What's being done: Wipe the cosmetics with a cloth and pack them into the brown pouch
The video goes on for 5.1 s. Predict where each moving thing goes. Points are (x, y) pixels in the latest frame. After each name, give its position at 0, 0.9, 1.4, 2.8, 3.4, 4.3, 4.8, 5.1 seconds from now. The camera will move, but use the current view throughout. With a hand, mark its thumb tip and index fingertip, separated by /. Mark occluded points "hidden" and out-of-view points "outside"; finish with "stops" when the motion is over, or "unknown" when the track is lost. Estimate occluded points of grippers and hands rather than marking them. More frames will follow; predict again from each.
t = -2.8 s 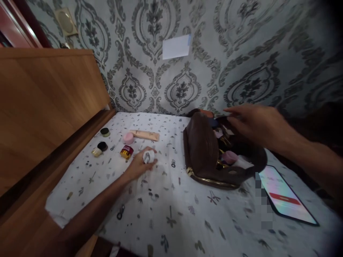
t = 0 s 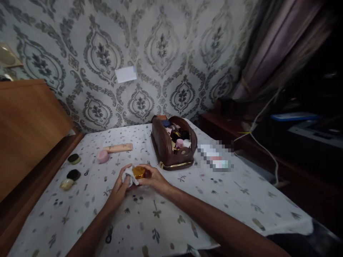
white cloth: (130, 176) (125, 174) (126, 173) (126, 173) (139, 177) (119, 193) (134, 176) (143, 167)
red jar with gold lid: (141, 173) (133, 183) (137, 174) (136, 175) (136, 169) (147, 162) (152, 175) (154, 177)
left hand: (131, 174)/(131, 166) (128, 171)/(135, 172) (130, 171)/(133, 168) (131, 177)/(132, 170) (141, 186)/(138, 168) (125, 192)/(123, 187) unknown
right hand: (137, 183)/(135, 168) (133, 196)/(131, 174) (134, 184)/(135, 165) (132, 181)/(133, 174) (140, 166)/(140, 178) (148, 172)/(148, 153) (153, 186)/(149, 163) (150, 186)/(152, 168)

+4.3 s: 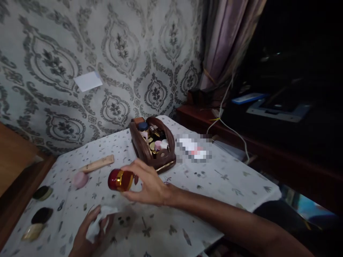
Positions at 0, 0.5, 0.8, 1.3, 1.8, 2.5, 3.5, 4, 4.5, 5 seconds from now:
white cloth: (100, 222) (117, 194) (125, 181) (143, 187) (131, 185) (132, 205) (134, 196) stops
red jar with gold lid: (121, 180) (131, 190) (138, 189) (138, 194) (137, 198) (142, 178) (147, 129) stops
right hand: (122, 193)/(120, 170) (131, 206)/(125, 179) (133, 203)/(133, 181) (137, 206)/(137, 197) (136, 206)/(134, 193) (138, 190)/(139, 169) (150, 135)/(148, 132) (147, 135)/(145, 128) (147, 137)/(146, 130) (150, 132)/(148, 130)

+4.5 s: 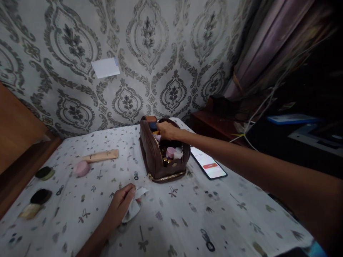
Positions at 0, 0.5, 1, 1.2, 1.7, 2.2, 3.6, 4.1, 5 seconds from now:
white cloth: (135, 203) (133, 205) (134, 204) (133, 205) (103, 184) (81, 168) (105, 200) (104, 210) (109, 202)
round pink jar: (81, 168) (81, 168) (81, 168) (81, 168) (81, 168) hidden (120, 194) (120, 193) (124, 193)
left hand: (136, 187)/(133, 200) (135, 187)/(134, 200) (136, 187)/(134, 199) (136, 187)/(133, 200) (104, 173)/(105, 179) (88, 172)/(85, 163) (103, 191)/(110, 188) (100, 217)/(106, 208) (111, 209)/(110, 191)
right hand: (157, 139)/(157, 132) (162, 135)/(160, 132) (156, 137)/(156, 128) (160, 138)/(156, 130) (160, 124)/(157, 124) (119, 195)/(115, 194) (109, 215)/(109, 194) (109, 213)/(111, 194) (112, 212)/(109, 191)

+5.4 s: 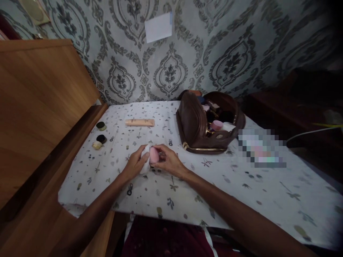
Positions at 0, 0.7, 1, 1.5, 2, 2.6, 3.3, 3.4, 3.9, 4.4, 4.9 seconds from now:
white cloth: (145, 160) (145, 157) (146, 157) (151, 153) (149, 153) (153, 151) (149, 152) (152, 151) (154, 150) (150, 152) (148, 159)
round pink jar: (154, 156) (154, 157) (154, 156) (157, 153) (155, 152) (160, 150) (157, 149) (159, 149) (161, 149) (158, 147) (157, 148)
right hand: (150, 164)/(151, 149) (150, 165)/(148, 148) (151, 165)/(149, 147) (153, 160)/(154, 147) (155, 159)/(153, 145) (156, 156)/(157, 143) (155, 155)/(157, 144) (155, 155)/(157, 143) (157, 155)/(157, 143) (157, 152)/(160, 143) (158, 151)/(157, 147)

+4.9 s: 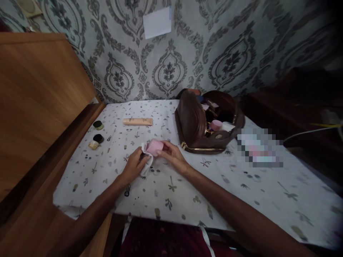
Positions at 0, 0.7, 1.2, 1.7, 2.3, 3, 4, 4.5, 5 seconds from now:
white cloth: (146, 158) (148, 163) (151, 163) (152, 163) (151, 164) (151, 163) (143, 138) (132, 144) hidden
round pink jar: (155, 148) (174, 143) (239, 94) (229, 100) (213, 110) (211, 113) stops
left hand: (149, 155)/(150, 155) (152, 150)/(152, 147) (156, 151)/(153, 150) (157, 152)/(154, 152) (155, 152)/(153, 152) (156, 152)/(153, 151) (139, 140)/(140, 133) unknown
right hand: (156, 151)/(155, 147) (176, 152)/(173, 133) (237, 100)/(240, 86) (228, 103)/(228, 96) (215, 114)/(213, 108) (212, 115)/(207, 106) (142, 145)/(136, 129) (133, 147)/(127, 141) (136, 145)/(131, 135)

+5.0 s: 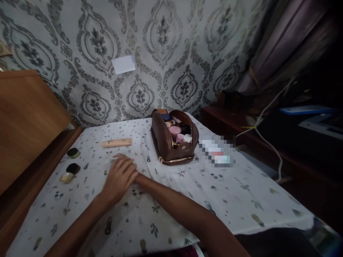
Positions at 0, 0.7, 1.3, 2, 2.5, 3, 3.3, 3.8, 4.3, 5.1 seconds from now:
white cloth: hidden hidden hidden hidden hidden hidden hidden hidden (140, 170) (128, 177)
green jar with black lid: (73, 153) (73, 153) (73, 153) (73, 153) (73, 153) (73, 152) (82, 143) (134, 177) (143, 179) (138, 177)
left hand: (135, 170)/(137, 166) (132, 160)/(139, 158) (175, 159)/(177, 144) (174, 161)/(178, 143) (125, 157)/(125, 156) (80, 151)/(74, 149) (89, 143)/(86, 142) (134, 173)/(131, 163) (141, 173)/(144, 164) (128, 165)/(129, 168)
right hand: (114, 169)/(109, 159) (181, 131)/(171, 132) (185, 135)/(179, 135) (185, 137)/(180, 134) unknown

